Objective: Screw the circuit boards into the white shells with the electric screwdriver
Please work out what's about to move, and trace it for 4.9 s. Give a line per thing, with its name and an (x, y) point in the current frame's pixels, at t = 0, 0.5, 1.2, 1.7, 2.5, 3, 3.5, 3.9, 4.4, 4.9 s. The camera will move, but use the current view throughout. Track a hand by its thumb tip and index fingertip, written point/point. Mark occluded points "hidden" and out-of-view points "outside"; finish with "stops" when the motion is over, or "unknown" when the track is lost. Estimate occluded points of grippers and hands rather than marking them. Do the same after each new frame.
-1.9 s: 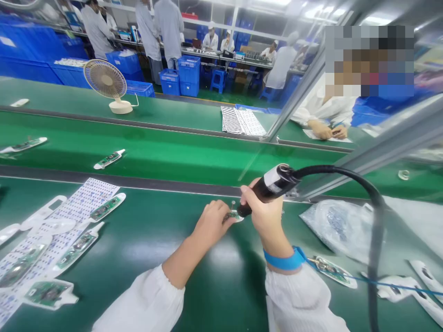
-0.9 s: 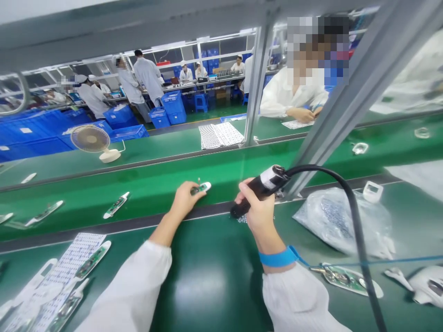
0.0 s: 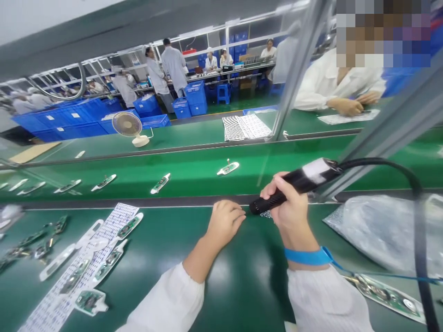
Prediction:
black electric screwdriver: (294, 185) (294, 184) (292, 186) (308, 184) (260, 191) (257, 195) (260, 192) (263, 190) (258, 190) (259, 188)
white shell with circuit board: (161, 184) (161, 184) (176, 184) (185, 192) (211, 226) (214, 230) (218, 227) (221, 225) (223, 225) (225, 224)
left hand: (244, 214)/(245, 214) (243, 214)/(243, 217) (199, 179)/(199, 179) (207, 184)/(201, 175) (241, 230)/(235, 228) (245, 233)/(237, 226) (245, 233)/(237, 224) (239, 229)/(235, 228) (241, 230)/(235, 228) (240, 230)/(237, 222)
right hand: (275, 177)/(278, 178) (274, 178)/(275, 180) (272, 179)/(273, 179) (282, 176)/(285, 177) (235, 193)/(240, 191) (233, 196)/(240, 195) unknown

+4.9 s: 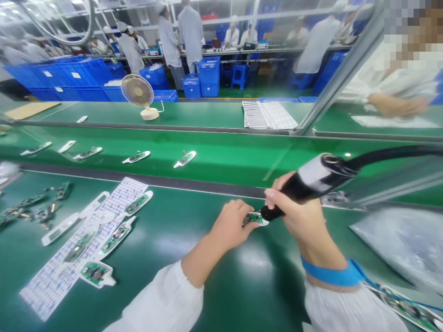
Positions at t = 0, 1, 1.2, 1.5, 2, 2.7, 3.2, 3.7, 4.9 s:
black electric screwdriver: (308, 184) (400, 189) (400, 190) (390, 189) (371, 186) (402, 186) (400, 185) (336, 182) (314, 181)
white shell with circuit board: (255, 219) (310, 142) (329, 148) stops
white shell with circuit board: (185, 159) (185, 159) (185, 159) (199, 158) (242, 215) hidden hidden (256, 218) (258, 217)
left hand: (257, 224)/(254, 215) (262, 150)/(257, 145) (243, 147)/(237, 142) (214, 159)/(210, 156) (253, 224)/(254, 218) (277, 202)/(277, 204) (274, 206)/(272, 205) (259, 222)/(254, 216) (259, 222)/(254, 218)
right hand: (266, 189)/(278, 195) (366, 170)/(364, 176) (367, 170)/(364, 176) (357, 170)/(354, 176) (337, 171)/(339, 175) (363, 171)/(360, 176) (351, 173)/(350, 173) (289, 179)/(295, 180) (269, 187)/(280, 184)

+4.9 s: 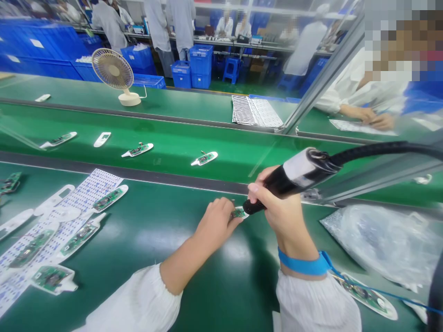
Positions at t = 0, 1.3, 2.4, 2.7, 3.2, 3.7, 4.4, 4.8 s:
black electric screwdriver: (291, 179) (377, 190) (351, 184) (321, 181) (317, 181) (310, 184) (285, 178) (282, 177)
white shell with circuit board: (238, 213) (265, 148) (286, 154) stops
white shell with circuit board: (205, 159) hidden (229, 209) (234, 210) (234, 208) (227, 209) stops
left hand: (239, 217)/(235, 214) (259, 154)/(253, 153) (223, 214)/(224, 202) (240, 214)/(239, 209) (237, 212)/(235, 216) (232, 216)/(228, 204) (229, 213)/(227, 212) (229, 213)/(227, 212)
right hand: (248, 184)/(260, 180) (347, 171)/(345, 175) (330, 170)/(324, 172) (302, 170)/(295, 170) (292, 173)/(288, 173) (270, 179)/(273, 176) (244, 178)/(255, 183) (241, 178)/(252, 183)

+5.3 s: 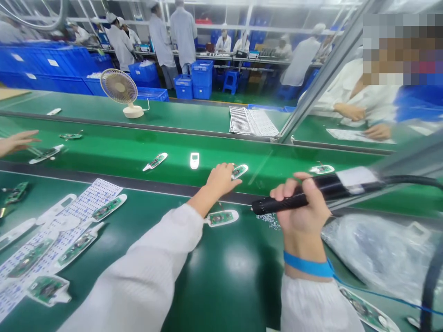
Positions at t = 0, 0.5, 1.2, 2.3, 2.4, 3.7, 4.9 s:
black electric screwdriver: (318, 191) (295, 188) (306, 189) (296, 189) (294, 188) (282, 191) (301, 190)
white shell with circuit board: (221, 218) (221, 218) (221, 218) (221, 218) (221, 218) (230, 165) (259, 164)
white shell with circuit board: (238, 172) (143, 206) (139, 211) stops
white shell with circuit board: (156, 161) (156, 161) (178, 168) (170, 211) stops
empty white shell with window: (195, 160) (195, 160) (195, 160) (7, 240) (12, 233) (7, 241) (7, 241)
left hand: (238, 182)/(233, 175) (147, 209)/(137, 207) (181, 174)/(176, 173) (61, 197)/(50, 210) (48, 204)/(36, 209) (226, 162)/(223, 163) (235, 217)/(232, 221)
right hand: (309, 179)/(300, 178) (275, 185)/(272, 182) (286, 181)/(283, 179) (276, 182)/(274, 180) (273, 181)/(271, 180) (260, 183)/(259, 183) (279, 185)/(277, 181)

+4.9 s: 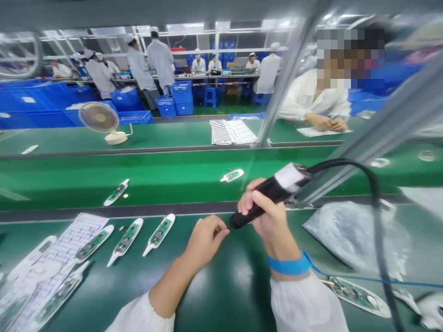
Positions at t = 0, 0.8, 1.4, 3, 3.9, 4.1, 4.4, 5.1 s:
black electric screwdriver: (270, 194) (314, 219) (309, 214) (249, 205) (301, 200) (312, 200) (329, 198) (286, 195)
white shell with circuit board: (233, 175) (260, 172) (301, 161) stops
white shell with circuit board: (116, 192) (116, 192) (116, 192) (199, 240) (205, 248) (209, 244) (214, 176) (211, 163)
left hand: (225, 228)/(224, 233) (242, 176)/(241, 176) (216, 169)/(213, 166) (219, 238)/(216, 233) (225, 242)/(216, 230) (223, 241)/(214, 231) (210, 181)/(207, 180) (218, 204)/(219, 203)
right hand: (251, 192)/(250, 188) (332, 205)/(313, 199) (320, 200)/(302, 195) (222, 202)/(226, 202) unknown

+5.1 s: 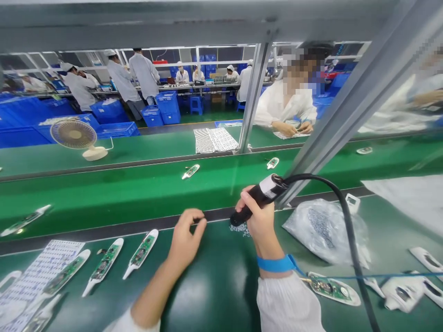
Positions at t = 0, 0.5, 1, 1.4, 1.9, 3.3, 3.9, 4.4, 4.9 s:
black electric screwdriver: (258, 199) (244, 203) (236, 205) (233, 206) (250, 200) (212, 209) (244, 198) (248, 199) (241, 199)
white shell with circuit board: (141, 253) (141, 253) (141, 253) (141, 253) (142, 250) (190, 248) (190, 245) (193, 166) (197, 171)
white shell with circuit board: (26, 219) (26, 219) (26, 219) (26, 219) (26, 219) (26, 219) (26, 219) (26, 219) (138, 198)
left hand: (202, 213)/(202, 212) (217, 240)/(218, 233) (216, 238)/(215, 240) (215, 239)/(216, 238) (153, 246)/(147, 242) (201, 249)/(199, 247) (196, 247)/(196, 243) (194, 165)/(190, 165) (148, 195)/(145, 194)
right hand: (242, 191)/(245, 192) (230, 198)/(232, 197) (222, 203)/(224, 201) (216, 207)/(217, 203) (230, 198)/(232, 197) (188, 216)/(196, 220) (223, 198)/(226, 198) (232, 193)/(234, 195) (226, 194)/(229, 196)

